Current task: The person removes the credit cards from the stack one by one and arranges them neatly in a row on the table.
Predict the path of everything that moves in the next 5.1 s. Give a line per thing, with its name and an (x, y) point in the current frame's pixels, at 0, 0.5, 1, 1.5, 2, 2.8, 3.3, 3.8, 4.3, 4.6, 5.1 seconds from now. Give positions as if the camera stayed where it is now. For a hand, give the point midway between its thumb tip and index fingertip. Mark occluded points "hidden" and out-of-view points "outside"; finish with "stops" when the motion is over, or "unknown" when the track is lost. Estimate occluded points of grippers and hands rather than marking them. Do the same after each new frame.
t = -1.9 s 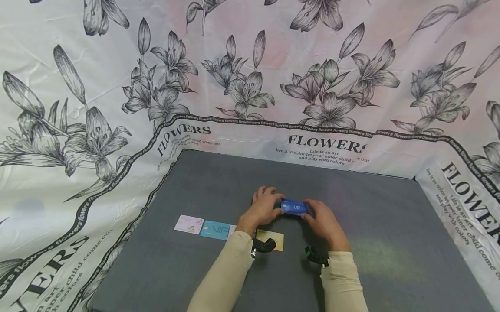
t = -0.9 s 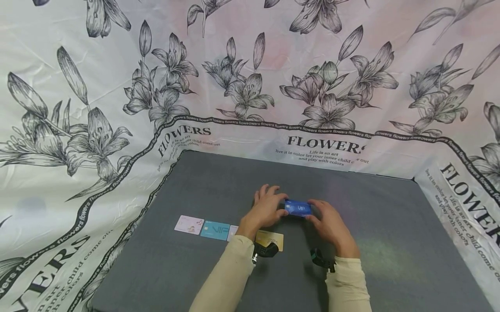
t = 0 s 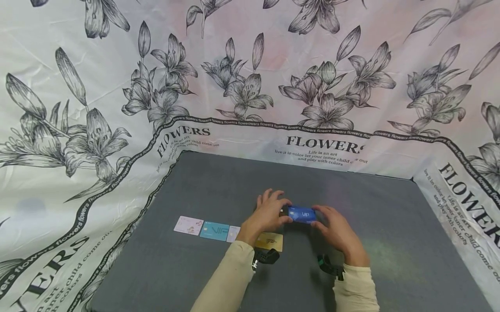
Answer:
blue VIP card: (302, 214) (303, 218) (304, 222) (305, 227) (304, 230) (303, 235) (302, 238) (300, 242) (299, 244) stops
left hand: (295, 211) (296, 215) (297, 219) (297, 223) (296, 226) (295, 232) (295, 235) (293, 238) (293, 241) stops
right hand: (315, 214) (316, 218) (316, 222) (316, 225) (316, 228) (315, 234) (314, 237) (313, 241) (312, 244) stops

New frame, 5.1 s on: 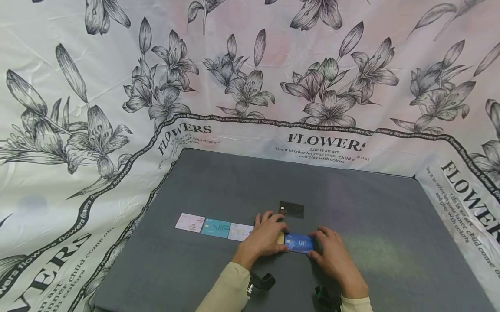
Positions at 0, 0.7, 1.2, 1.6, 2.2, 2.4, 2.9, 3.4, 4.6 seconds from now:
left hand: (292, 239) (293, 239) (292, 235) (290, 230) (288, 224) (288, 222) (287, 214) (284, 205) (285, 203)
right hand: (311, 243) (311, 242) (311, 241) (314, 235) (315, 229) (315, 226) (315, 219) (311, 210) (305, 208)

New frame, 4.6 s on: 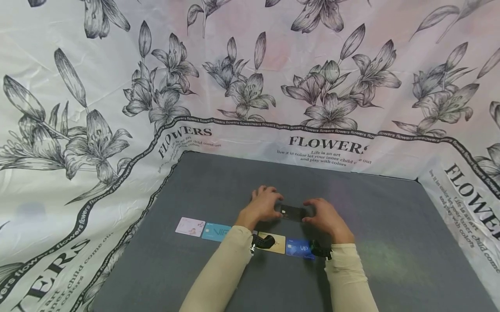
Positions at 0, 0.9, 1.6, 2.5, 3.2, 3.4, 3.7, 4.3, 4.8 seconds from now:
black credit card: (293, 213) (292, 213) (293, 214) (300, 215) (313, 220) (316, 222) (319, 225) (329, 234) (334, 242)
left hand: (286, 207) (287, 210) (287, 209) (293, 212) (306, 216) (308, 218) (312, 222) (321, 231) (325, 239)
right hand: (307, 212) (305, 214) (305, 216) (312, 216) (326, 221) (329, 222) (333, 226) (341, 233) (346, 241)

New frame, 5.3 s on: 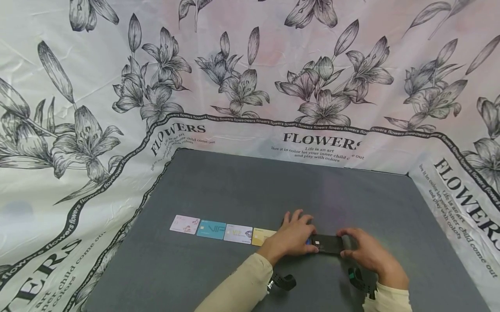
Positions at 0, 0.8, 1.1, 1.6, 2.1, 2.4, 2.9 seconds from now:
left hand: (320, 241) (319, 245) (318, 245) (318, 245) (318, 245) (317, 243) (304, 219)
right hand: (341, 242) (339, 247) (339, 249) (338, 248) (338, 249) (338, 247) (341, 229)

